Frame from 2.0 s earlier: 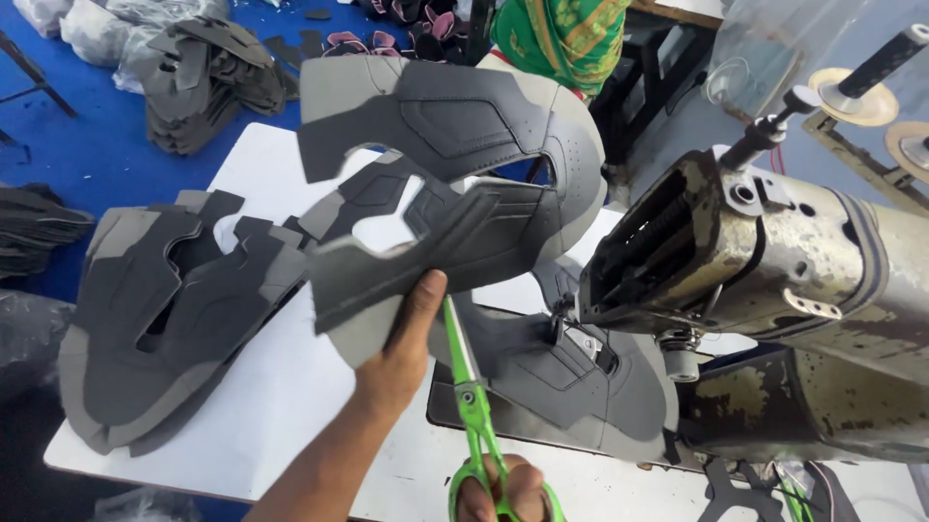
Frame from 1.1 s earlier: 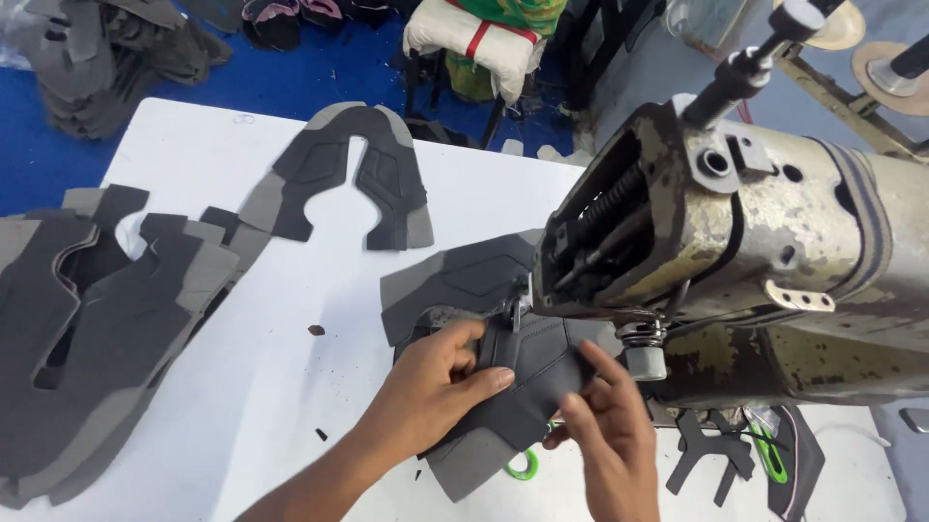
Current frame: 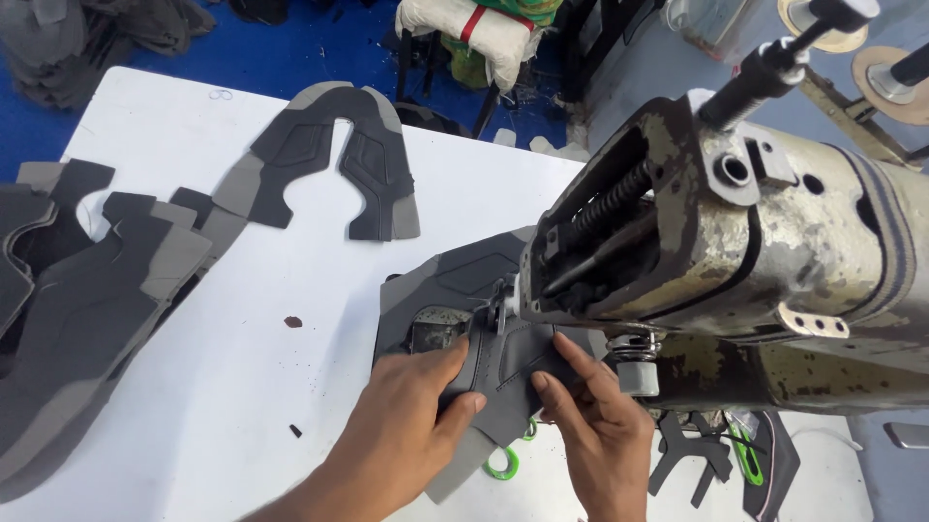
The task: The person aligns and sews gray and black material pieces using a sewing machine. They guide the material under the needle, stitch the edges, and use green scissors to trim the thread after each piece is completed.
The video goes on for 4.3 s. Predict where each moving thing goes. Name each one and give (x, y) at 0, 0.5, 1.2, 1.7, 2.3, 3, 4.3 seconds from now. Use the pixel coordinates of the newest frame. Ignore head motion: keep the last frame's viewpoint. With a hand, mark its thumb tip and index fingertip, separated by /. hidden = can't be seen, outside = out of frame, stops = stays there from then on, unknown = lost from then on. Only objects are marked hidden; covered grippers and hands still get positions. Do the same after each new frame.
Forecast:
gray and black shoe upper: (486, 341) (485, 316) (470, 329) (469, 321) (488, 315) (491, 285) (446, 277)
left hand: (484, 404)/(464, 351) (490, 359)/(477, 315) (426, 317)/(410, 277) (487, 377)/(489, 381) (487, 355)/(477, 354) (484, 307)/(472, 307) (430, 476)/(425, 466)
right hand: (541, 380)/(560, 338) (551, 340)/(547, 325) (563, 332)/(549, 331) (549, 334)/(548, 331) (556, 347)/(554, 331) (551, 356)/(553, 331) (585, 397)/(583, 377)

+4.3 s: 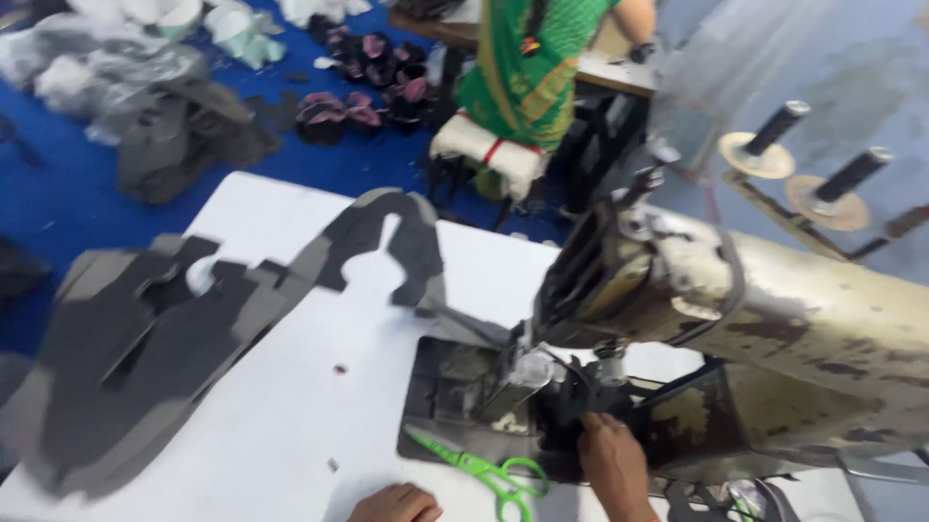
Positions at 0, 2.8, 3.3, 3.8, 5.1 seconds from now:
gray and black shoe upper: (145, 355) (431, 439) (495, 478) (517, 483) (479, 495)
small black overlay piece: hidden hidden (676, 510) (504, 449) (469, 432)
left hand: (446, 501)/(441, 491) (330, 475)/(345, 439) (468, 470)/(466, 428) (486, 491)/(473, 434) (443, 448)/(439, 461)

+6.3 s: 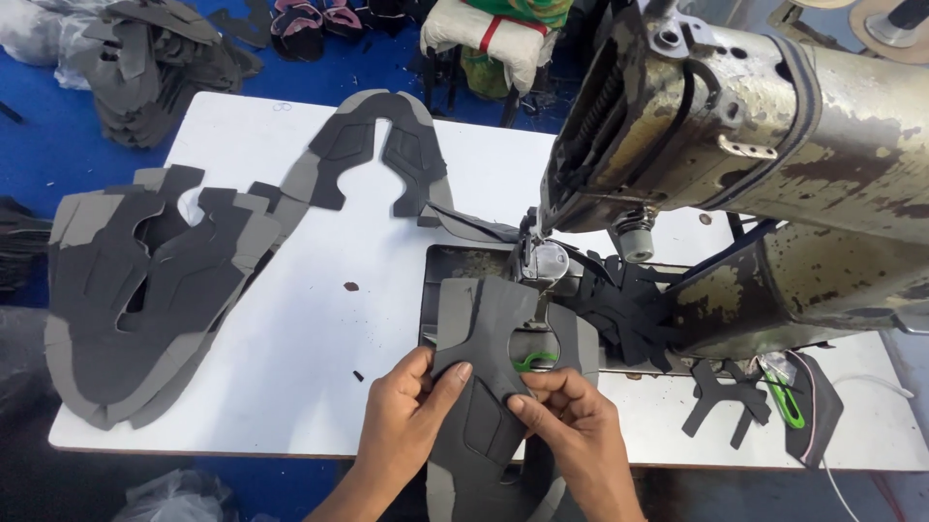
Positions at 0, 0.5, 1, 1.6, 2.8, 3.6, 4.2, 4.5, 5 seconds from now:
gray and black shoe upper: (505, 406) (503, 403) (499, 402) (502, 397) (536, 417) (553, 386) (540, 335) (543, 335) (542, 317)
small black overlay piece: (489, 351) (484, 349) (475, 350) (476, 344) (506, 374) (533, 344) (528, 301) (532, 295) (530, 281)
left hand: (463, 370)/(461, 383) (459, 362)/(461, 373) (486, 385)/(470, 361) (489, 381)/(471, 355) (496, 388)/(503, 363) (525, 307)/(520, 300) (522, 255)/(514, 257) (525, 252)/(513, 252) (510, 281)/(492, 246)
right hand: (519, 399)/(518, 385) (514, 402)/(518, 387) (532, 390)/(515, 381) (540, 388)/(516, 380) (546, 435)/(544, 406) (565, 405)/(562, 374) (562, 362)/(560, 332) (563, 352)/(560, 325) (562, 328)/(559, 302)

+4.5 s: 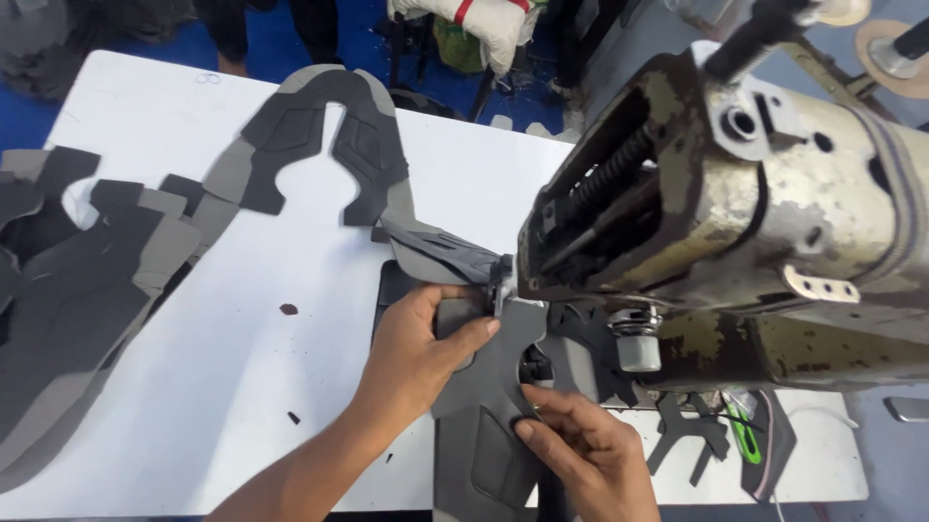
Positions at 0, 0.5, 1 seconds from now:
gray and black shoe upper: (508, 413) (508, 395) (493, 377)
small black overlay piece: (498, 362) (497, 349) (496, 323)
left hand: (494, 323)/(480, 312) (474, 359)/(455, 303) (476, 311)/(455, 258)
right hand: (528, 427)/(527, 391) (530, 404)/(528, 368) (528, 366)/(527, 343)

